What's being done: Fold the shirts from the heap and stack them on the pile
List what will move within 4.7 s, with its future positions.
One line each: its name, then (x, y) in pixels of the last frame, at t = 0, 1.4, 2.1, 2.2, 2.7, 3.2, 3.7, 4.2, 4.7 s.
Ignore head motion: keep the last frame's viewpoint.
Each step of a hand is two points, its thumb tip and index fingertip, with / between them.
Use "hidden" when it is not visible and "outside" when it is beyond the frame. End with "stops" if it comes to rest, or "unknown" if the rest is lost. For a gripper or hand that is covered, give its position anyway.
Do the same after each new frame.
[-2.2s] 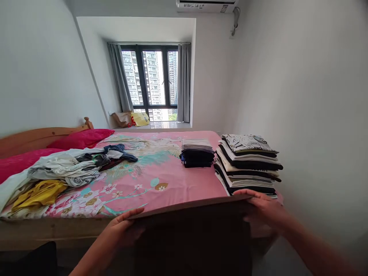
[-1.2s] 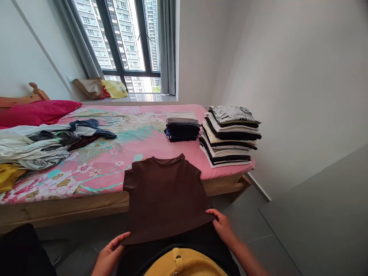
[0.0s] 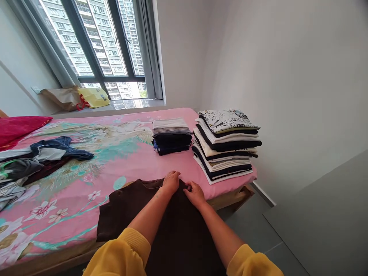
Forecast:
brown T-shirt: (170, 226) (169, 248) (170, 251) (165, 252) (160, 251) (161, 245) (158, 233) (153, 227) (97, 158)
left hand: (178, 178)/(182, 174) (163, 192)/(168, 195) (153, 196)/(158, 193) (140, 202)/(142, 196) (91, 218)/(90, 218) (114, 200)/(115, 194) (114, 205)/(118, 203) (103, 183)/(106, 186) outside/(9, 172)
right hand: (185, 189)/(185, 186) (211, 206)/(209, 203) (210, 191)/(209, 192) (215, 195)/(215, 196) (214, 196)/(214, 197) (188, 181)/(185, 180) (180, 179)/(178, 179) (177, 163)/(177, 163) (147, 115)/(147, 114)

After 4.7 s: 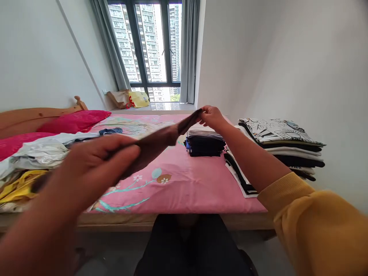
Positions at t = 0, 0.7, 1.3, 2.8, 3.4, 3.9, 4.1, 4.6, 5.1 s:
brown T-shirt: (155, 146) (185, 186) (189, 198) (198, 155) (186, 198) (187, 193) (187, 194) (182, 188) (181, 190)
left hand: (133, 150)/(133, 142) (154, 218)/(150, 218) (156, 227)/(151, 229) (105, 163)/(113, 158) (155, 230)/(151, 230) (158, 222)/(157, 219) (158, 224)/(156, 220) (150, 188)/(150, 186) (157, 163)/(158, 163)
right hand: (197, 114)/(196, 114) (230, 218)/(230, 218) (228, 222)/(229, 222) (308, 121)/(278, 126) (223, 223)/(222, 227) (225, 190)/(226, 194) (229, 195)/(229, 194) (195, 186)/(191, 179) (194, 184)/(192, 177)

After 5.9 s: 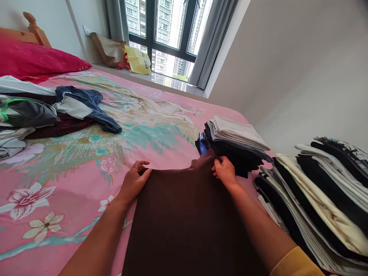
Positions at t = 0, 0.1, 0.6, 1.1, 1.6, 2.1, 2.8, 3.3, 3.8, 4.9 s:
brown T-shirt: (187, 222) (187, 224) (186, 228) (188, 226) (194, 224) (189, 229) (196, 242) (203, 247) (202, 249) outside
left hand: (152, 170)/(150, 165) (152, 170)/(150, 164) (154, 171)/(152, 165) (169, 193)/(171, 177) (168, 192)/(171, 175) (169, 191)/(169, 174) (169, 190)/(169, 174) (219, 241)/(218, 213) (162, 237)/(159, 209) outside
right hand: (214, 161)/(214, 160) (218, 161)/(218, 160) (188, 200)/(184, 186) (218, 184)/(214, 177) (227, 172)/(227, 175) (212, 192)/(212, 179) (218, 189)/(220, 177) (224, 208)/(222, 191) (225, 210)/(226, 193) outside

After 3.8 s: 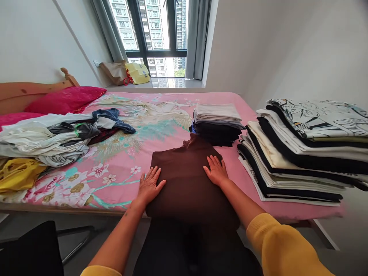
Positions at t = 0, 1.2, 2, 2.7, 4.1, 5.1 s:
brown T-shirt: (190, 186) (192, 195) (191, 191) (187, 175) (189, 177) (187, 172)
left hand: (164, 180)/(162, 168) (156, 227)/(157, 221) (149, 213)/(146, 200) (153, 199)/(150, 197) (150, 201)/(147, 202) (167, 193)/(165, 179)
right hand: (205, 166)/(208, 157) (242, 236)/(235, 228) (236, 203)/(237, 214) (238, 192)/(236, 187) (239, 195)/(241, 198) (222, 189)/(222, 178)

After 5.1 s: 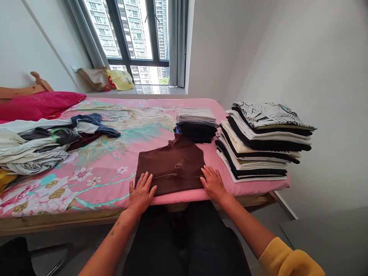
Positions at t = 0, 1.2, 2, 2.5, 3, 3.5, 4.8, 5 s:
left hand: (154, 187)/(152, 176) (195, 176)/(193, 164) (188, 160)/(183, 156) (186, 159)/(184, 160) (187, 159)/(183, 158) (186, 158)/(183, 159) (194, 174)/(195, 164) (191, 177)/(191, 165)
right hand: (202, 178)/(202, 169) (221, 171)/(216, 168) (217, 179)/(216, 176) (217, 179)/(217, 176) (218, 179)/(217, 176) (217, 179)/(217, 175) (220, 174)/(216, 172) (198, 174)/(193, 169)

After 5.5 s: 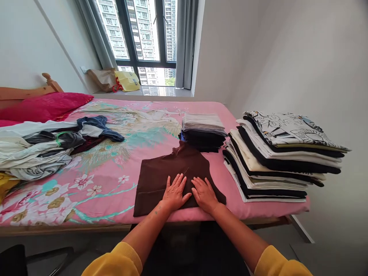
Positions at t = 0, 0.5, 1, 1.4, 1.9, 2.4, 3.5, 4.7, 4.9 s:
brown T-shirt: (177, 180) (177, 183) (174, 184) (170, 186) (173, 187) (173, 187) (172, 193) (174, 185) (174, 186)
left hand: (190, 193)/(187, 177) (188, 196)/(185, 178) (143, 175)/(137, 166) (146, 165)/(143, 159) (145, 165)/(144, 161) (144, 165)/(144, 163) (145, 191)/(148, 184) (155, 174)/(158, 166) (154, 172)/(155, 164)
right hand: (192, 188)/(190, 180) (186, 183)/(186, 172) (184, 183)/(185, 171) (184, 171)/(183, 165) (181, 148)/(176, 144) (181, 152)/(179, 151) (199, 188)/(194, 182) (177, 161)/(176, 157) (182, 150)/(178, 148)

